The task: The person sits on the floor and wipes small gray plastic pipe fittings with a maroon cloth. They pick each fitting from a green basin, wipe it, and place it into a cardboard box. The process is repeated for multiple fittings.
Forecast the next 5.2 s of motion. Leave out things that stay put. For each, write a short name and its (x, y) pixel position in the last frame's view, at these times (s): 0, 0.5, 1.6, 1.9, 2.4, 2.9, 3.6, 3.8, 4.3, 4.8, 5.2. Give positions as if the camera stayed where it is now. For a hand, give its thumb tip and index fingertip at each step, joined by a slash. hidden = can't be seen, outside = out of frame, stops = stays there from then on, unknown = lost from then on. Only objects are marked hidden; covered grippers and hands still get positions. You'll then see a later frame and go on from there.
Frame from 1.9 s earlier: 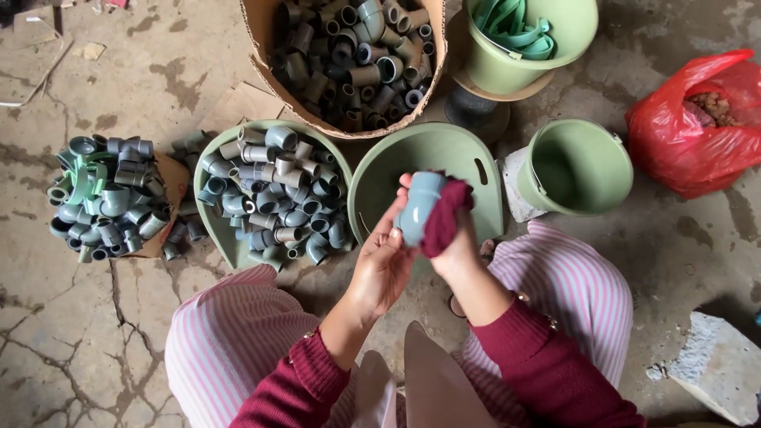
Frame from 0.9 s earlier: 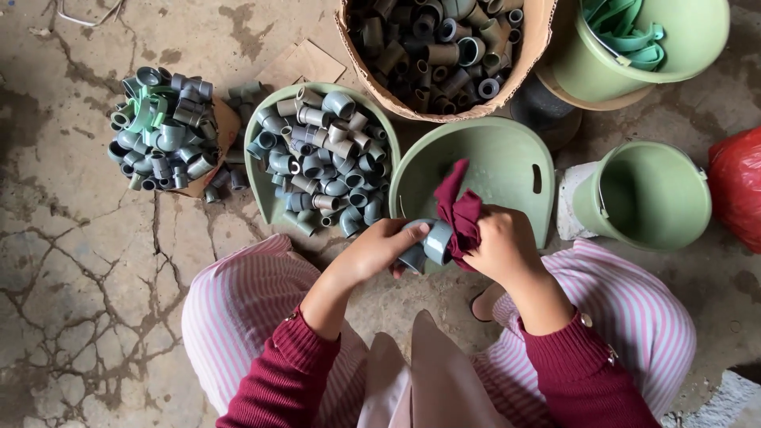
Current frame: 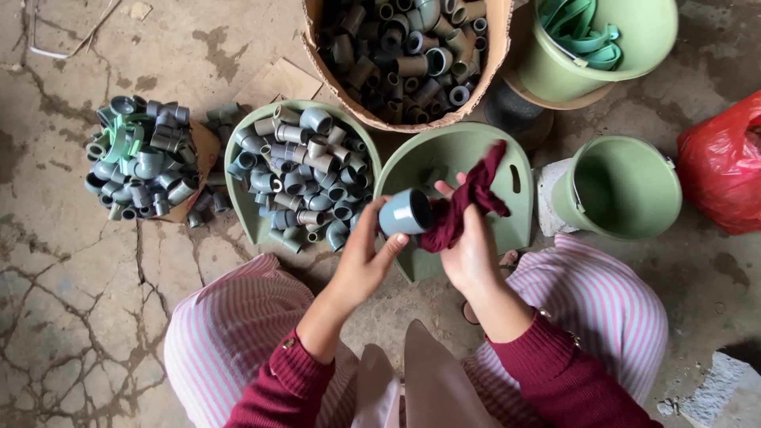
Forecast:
maroon cloth: (466, 202) (426, 229) (454, 192) (446, 199) (442, 217) (469, 185) (605, 152) (588, 116) (545, 127) (545, 127) (527, 133)
large blue-gray pipe elbow: (404, 214) (400, 213) (396, 210) (377, 202) (385, 215) (416, 209) (437, 241) (437, 251) (444, 182) stops
left hand: (408, 235)/(393, 197) (391, 218)/(402, 199) (382, 207)/(377, 189) (389, 206)/(356, 180) (410, 233)/(379, 190) (423, 264)/(391, 180) (446, 264)/(434, 227) (442, 264)/(436, 238) (460, 237)/(464, 215) (477, 135)/(479, 129) (366, 85)/(368, 65)
right hand: (466, 187)/(458, 179) (405, 237)/(405, 212) (433, 194)/(457, 167) (426, 214)/(435, 195) (409, 231)/(413, 232) (441, 192)/(452, 180) (572, 160)/(595, 155) (558, 132)/(579, 137) (537, 140)/(555, 153) (541, 139)/(559, 152) (520, 152)/(539, 159)

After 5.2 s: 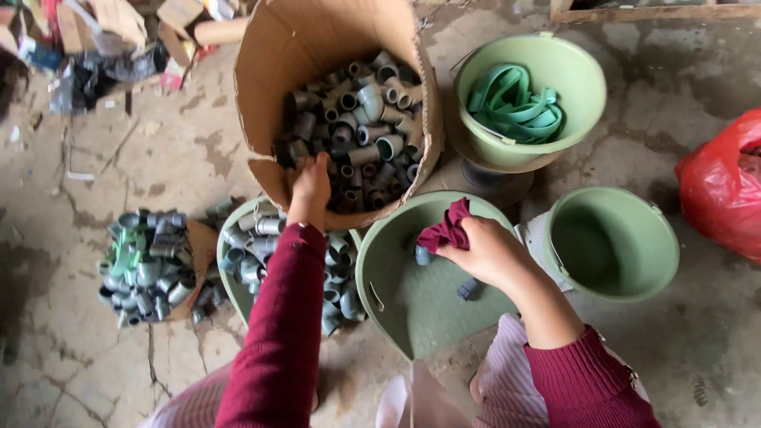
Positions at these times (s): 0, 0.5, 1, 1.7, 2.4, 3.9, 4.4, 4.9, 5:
maroon cloth: (446, 229) (435, 240) (418, 353) (373, 304) (362, 325) (367, 327) (371, 327) (374, 315) (366, 332)
small gray-green pipe fitting: hidden (400, 257) (384, 371) (338, 285) (340, 284) (339, 289) (346, 294) (337, 304) (323, 310)
left hand: (325, 176)/(325, 158) (398, 244)/(399, 221) (378, 326)/(398, 329) (336, 296)/(346, 273) (332, 296)/(340, 275) (335, 291)/(345, 277) (337, 297)/(352, 274) (318, 292)/(350, 289) (298, 297)/(338, 290)
right hand: (440, 250)/(464, 253) (409, 248)/(413, 229) (373, 364)/(400, 312) (353, 310)/(363, 287) (345, 329)/(343, 316) (344, 323)/(345, 315) (343, 323)/(349, 316) (353, 316)/(356, 309) (339, 328)/(342, 322)

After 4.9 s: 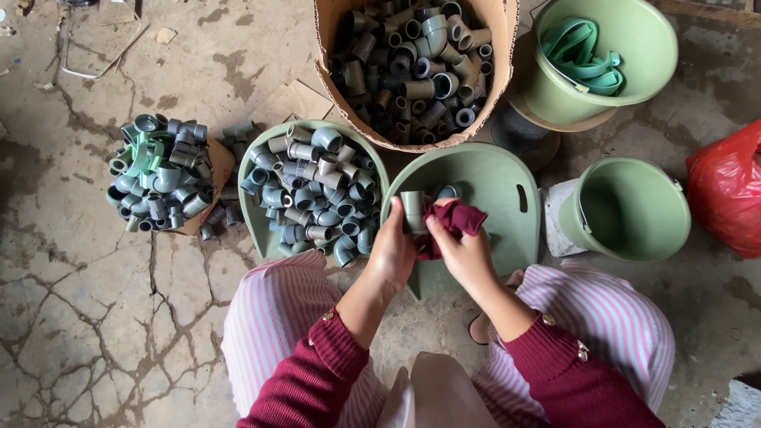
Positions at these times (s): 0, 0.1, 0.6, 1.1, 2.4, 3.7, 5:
maroon cloth: (452, 224) (446, 235) (448, 228) (451, 225) (441, 251) (448, 272) (488, 249)
small gray-green pipe fitting: (413, 210) (403, 211) (410, 206) (416, 202) (425, 214) hidden (451, 228)
left hand: (398, 195)/(426, 199) (384, 194)/(418, 196) (401, 198)/(419, 198) (407, 202)/(416, 198) (408, 208)/(422, 209) (422, 221)/(427, 203) (446, 257)/(436, 228)
right hand: (431, 222)/(432, 216) (419, 229)/(422, 224) (421, 224)/(427, 214) (428, 219)/(431, 213) (420, 239)/(425, 228) (437, 248)/(432, 248) (486, 223)/(482, 227)

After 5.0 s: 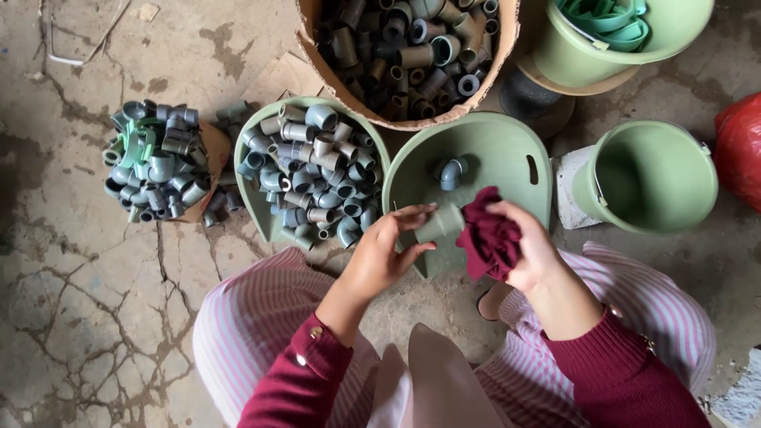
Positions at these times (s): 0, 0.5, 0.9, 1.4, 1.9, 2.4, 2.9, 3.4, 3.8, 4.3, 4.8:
maroon cloth: (489, 235) (603, 132) (611, 121) (596, 119) (548, 111) (547, 111) (542, 146) (530, 150) (532, 140) (440, 215) (455, 226)
small gray-green pipe fitting: (441, 222) (444, 227) (454, 161) stops
small dark blue-gray pipe fitting: (488, 213) (488, 213) (488, 213) (488, 213) (486, 194) (451, 177) (463, 136) hidden hidden hidden hidden
gray straight pipe coupling: (415, 56) (415, 56) (415, 56) (415, 56) (415, 56) (415, 56) (415, 56) (415, 56) (449, 104) (389, 219) (404, 209)
left hand: (441, 249)/(429, 219) (443, 221)/(439, 231) (476, 208)/(462, 204) (483, 232)/(478, 219) (477, 210)/(478, 206) (450, 194)/(455, 184) (447, 140)/(470, 132) (436, 77)/(423, 75) (443, 107)/(445, 99) (387, 220)/(376, 202) (399, 223)/(387, 208)
right hand: (486, 208)/(482, 211) (639, 100)/(626, 109) (646, 88)/(629, 91) (623, 88)/(609, 91) (568, 73)/(561, 76) (561, 82)/(563, 93) (561, 113)/(551, 117) (551, 124)/(542, 122) (545, 110)/(537, 103) (411, 225)/(423, 220) (426, 228)/(427, 221)

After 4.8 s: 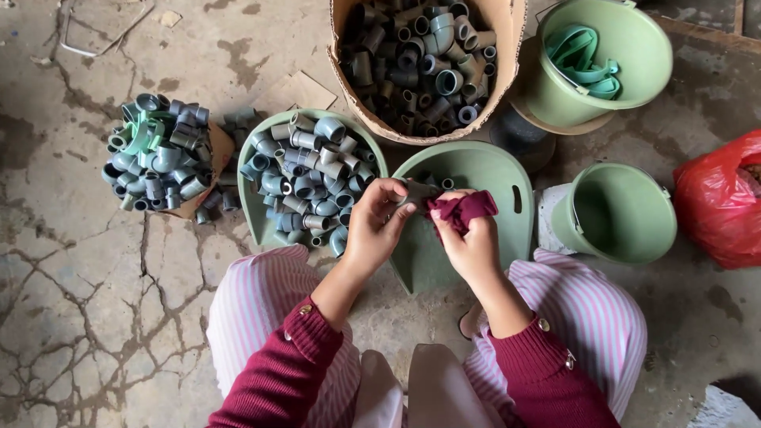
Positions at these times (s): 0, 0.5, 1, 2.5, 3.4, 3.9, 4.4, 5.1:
maroon cloth: (463, 210) (452, 217) (437, 220) (425, 234) (425, 243) (439, 236) (421, 239) (446, 221)
gray straight pipe coupling: (417, 195) (419, 194) (413, 182) (399, 190) (413, 193) (424, 190) (412, 190) (415, 207)
left hand: (414, 204)/(405, 190) (406, 187)/(396, 164) (397, 192)/(401, 180) (382, 187)/(395, 184) (403, 199)/(412, 204) (408, 196)/(417, 214) (394, 194)/(405, 203) (418, 202)/(420, 203)
right hand: (437, 211)/(438, 205) (438, 189)/(442, 190) (418, 219)/(413, 205) (410, 227)/(408, 213) (418, 241)/(408, 221) (425, 216)/(424, 208) (415, 227)/(408, 212) (429, 200)/(435, 195)

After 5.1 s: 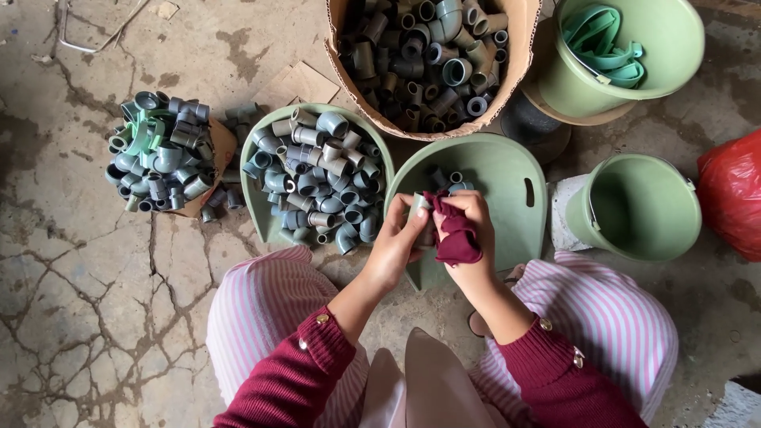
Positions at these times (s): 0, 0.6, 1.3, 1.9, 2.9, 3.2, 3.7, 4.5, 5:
maroon cloth: (454, 233) (440, 245) (436, 255) (433, 247) (435, 239) (430, 250) (439, 258) (456, 266) (482, 264)
gray straight pipe coupling: (421, 216) (407, 209) (428, 207) (401, 203) (410, 205) (407, 211) (421, 239) (422, 247) (439, 258)
left hand: (424, 211)/(426, 211) (388, 197)/(420, 188) (405, 209)/(423, 194) (389, 194)/(400, 184) (393, 193)/(423, 204) (384, 189)/(423, 203) (415, 202)/(424, 219) (418, 211)/(420, 230) (454, 235)/(462, 247)
right hand: (436, 210)/(441, 205) (424, 226)/(430, 216) (431, 243)/(423, 226) (414, 225)/(420, 219) (424, 224)/(428, 212) (419, 239)/(420, 224) (427, 239)/(429, 228) (418, 260)/(426, 256) (449, 246)/(453, 242)

